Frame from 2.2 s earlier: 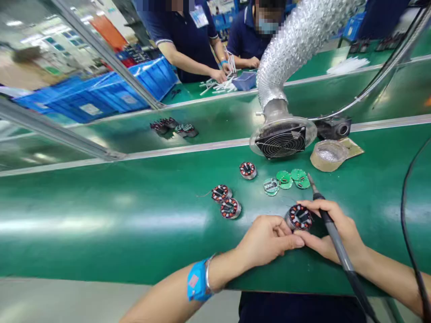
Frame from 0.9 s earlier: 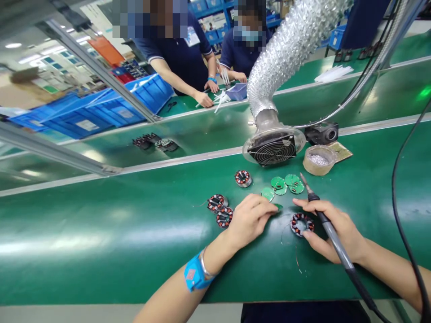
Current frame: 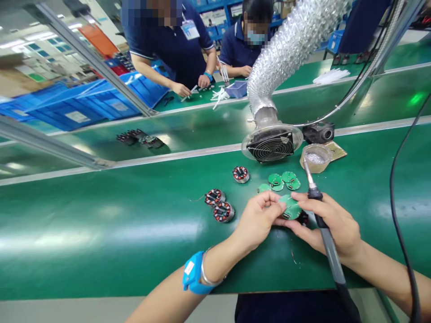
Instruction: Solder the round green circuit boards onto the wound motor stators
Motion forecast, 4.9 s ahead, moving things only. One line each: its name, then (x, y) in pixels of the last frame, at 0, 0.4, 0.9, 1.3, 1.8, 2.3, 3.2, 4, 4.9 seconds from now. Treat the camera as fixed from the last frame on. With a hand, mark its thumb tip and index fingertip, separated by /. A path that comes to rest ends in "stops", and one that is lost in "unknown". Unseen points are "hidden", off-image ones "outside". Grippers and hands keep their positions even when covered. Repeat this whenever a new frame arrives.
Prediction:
soldering iron: (327, 238) (345, 229) (323, 235) (324, 239) (327, 234) (324, 245) (343, 282) (343, 284) (339, 248)
wound motor stator: (301, 216) (294, 220) (296, 223) stops
round green circuit board: (290, 207) (303, 208) (297, 220) (298, 221) (300, 219) (297, 221) (299, 220) (299, 219) (296, 221)
left hand: (292, 201)/(281, 205) (282, 206)/(283, 202) (296, 242)/(290, 207) (285, 223)/(286, 219) (302, 229)/(295, 229) (297, 228)/(292, 228) (291, 226)/(291, 229) (290, 225)/(291, 228) (299, 232)/(292, 233)
right hand: (296, 219)/(299, 207) (310, 218)/(313, 204) (315, 229)/(291, 214) (314, 230)/(292, 216) (306, 229)/(294, 211) (307, 228)/(292, 224) (334, 264)/(314, 252) (339, 272)/(318, 256) (311, 230)/(302, 218)

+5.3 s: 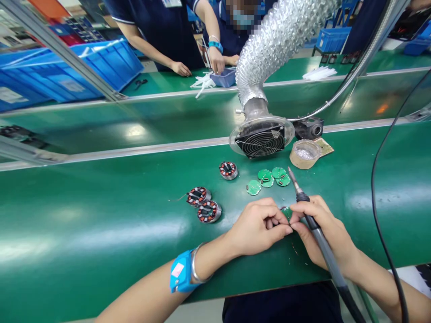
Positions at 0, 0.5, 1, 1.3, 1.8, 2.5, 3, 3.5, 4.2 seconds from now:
soldering iron: (321, 241) (351, 256) (359, 280) (357, 281) (360, 282) (325, 229) (323, 221) (309, 236) (349, 222)
left hand: (291, 229)/(286, 230) (283, 226)/(286, 230) (284, 228)/(286, 231) (283, 226)/(285, 231) (283, 226)/(285, 231) (290, 231)/(291, 233) (284, 219)/(283, 222) (280, 213)/(275, 220) (276, 218)/(276, 221)
right hand: (299, 222)/(290, 211) (329, 240)/(317, 222) (341, 266)/(321, 251) (344, 266)/(324, 255) (348, 267)/(329, 259) (298, 218)/(289, 207) (294, 207)/(288, 196) (293, 219)/(275, 209) (329, 223)/(316, 220)

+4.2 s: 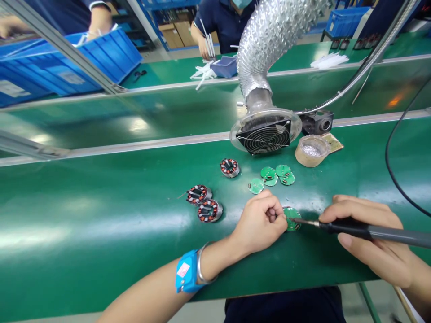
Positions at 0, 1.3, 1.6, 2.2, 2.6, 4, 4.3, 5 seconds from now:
soldering iron: (364, 231) (350, 233) (338, 237) (328, 238) (327, 235) (315, 228) (314, 233) (301, 241)
left hand: (280, 219)/(280, 223) (284, 228)/(284, 221) (290, 232)/(282, 219) (280, 223)/(281, 215) (281, 225)/(282, 216) (294, 229)/(295, 210) (292, 230)/(296, 209) (296, 232)/(295, 214)
right hand: (339, 230)/(325, 227) (310, 224)/(307, 217) (296, 216)/(292, 220) (296, 222)/(288, 214) (296, 227)/(289, 213) (291, 232)/(294, 206) (293, 232)/(294, 208) (298, 230)/(297, 203)

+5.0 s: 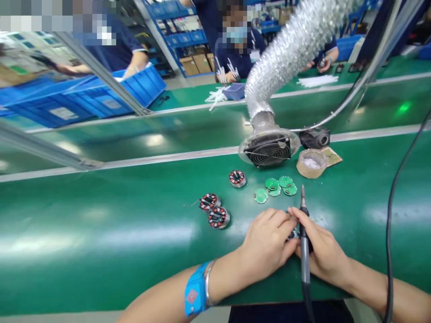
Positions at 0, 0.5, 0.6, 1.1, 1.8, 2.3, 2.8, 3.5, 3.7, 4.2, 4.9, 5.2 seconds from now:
soldering iron: (304, 251) (309, 239) (313, 237) (323, 254) (327, 246) (329, 250) (330, 246) (330, 248) (328, 243) (323, 237) (323, 237) (325, 233)
wound motor stator: (294, 233) (290, 231) (292, 231) (295, 229) (296, 233) (295, 241) (295, 231) (294, 235) (294, 229) (295, 225) (299, 219) (292, 224)
round green circuit board: (294, 233) (291, 229) (293, 231) (297, 230) (297, 232) (295, 240) (297, 229) (297, 231) (296, 225) (297, 222) (302, 215) (294, 218)
left hand: (300, 243)/(299, 225) (301, 248)/(295, 216) (291, 234)/(290, 218) (287, 223)/(283, 228) (286, 232)/(286, 236) (294, 252)/(285, 232) (288, 229)/(286, 224) (287, 228)/(288, 230) (284, 228)/(288, 225) (288, 227)/(287, 223) (294, 242)/(296, 213) (300, 249)/(289, 200)
right hand: (302, 242)/(299, 214) (295, 239)/(295, 213) (293, 238)/(294, 212) (299, 237)/(300, 217) (298, 244)/(299, 215) (300, 255)/(297, 227) (299, 244)/(299, 219) (295, 246)/(295, 214) (294, 242)/(296, 212) (294, 237)/(295, 210) (298, 226)/(301, 203) (291, 236)/(302, 198)

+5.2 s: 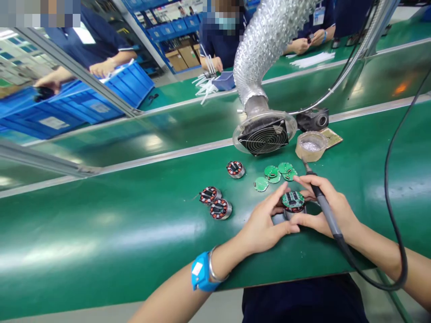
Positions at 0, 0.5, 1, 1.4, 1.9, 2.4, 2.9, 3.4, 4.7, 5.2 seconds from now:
soldering iron: (326, 211) (341, 207) (315, 223) (314, 224) (307, 230) (319, 230) (323, 229) (319, 228) (325, 227) (339, 227)
wound motor stator: (292, 205) (284, 201) (194, 231) (195, 228) (198, 223) stops
round green circuit board: (293, 199) (239, 216) (188, 232) (189, 228) (190, 223) stops
wound motor stator: (220, 209) (220, 209) (220, 209) (223, 210) (284, 216) (296, 215) (296, 216) (298, 214) stops
round green circuit board: (261, 184) (261, 184) (261, 184) (261, 184) (261, 184) (261, 184) (261, 184) (261, 184) (298, 212) (298, 209)
left hand: (301, 228)/(288, 183) (278, 194)/(292, 198) (202, 238)/(191, 222) (230, 216)/(227, 213) (281, 215)/(278, 206) (262, 214)/(261, 214) (296, 231)/(288, 212) (253, 195)/(251, 203) (286, 212)/(290, 214) (298, 216)/(295, 216)
right hand: (292, 217)/(300, 180) (313, 189)/(310, 174) (294, 205)/(288, 203) (293, 213)/(289, 210) (288, 226)/(285, 206) (297, 226)/(296, 207) (300, 230)/(298, 209) (301, 224)/(295, 206) (308, 217)/(290, 206) (308, 217)/(304, 202)

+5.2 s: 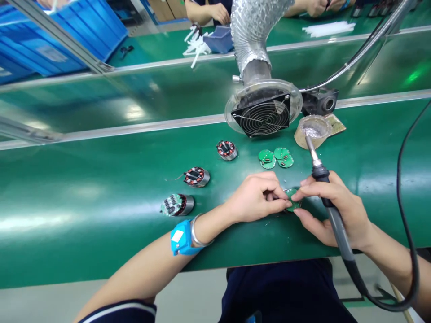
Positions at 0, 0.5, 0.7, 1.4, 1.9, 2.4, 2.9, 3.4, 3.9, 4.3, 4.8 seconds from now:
soldering iron: (335, 222) (323, 227) (339, 226) (365, 263) (376, 257) (328, 225) (337, 223) (370, 242) (376, 258) (375, 259) (366, 240)
left hand: (291, 205)/(287, 205) (290, 205)/(288, 207) (285, 208)/(287, 210) (284, 205)/(284, 209) (283, 205)/(284, 209) (271, 205)/(280, 203) (292, 214)/(291, 215) (288, 210)/(290, 214) (287, 209)/(287, 213) stops
right hand: (302, 207)/(302, 192) (304, 201)/(293, 202) (314, 202)/(299, 196) (346, 246)/(327, 232) (351, 239)/(333, 223) (300, 209)/(293, 199) (304, 207)/(303, 195) (333, 216)/(326, 202) (350, 245)/(332, 230) (356, 249)/(336, 235) (327, 220)/(312, 200)

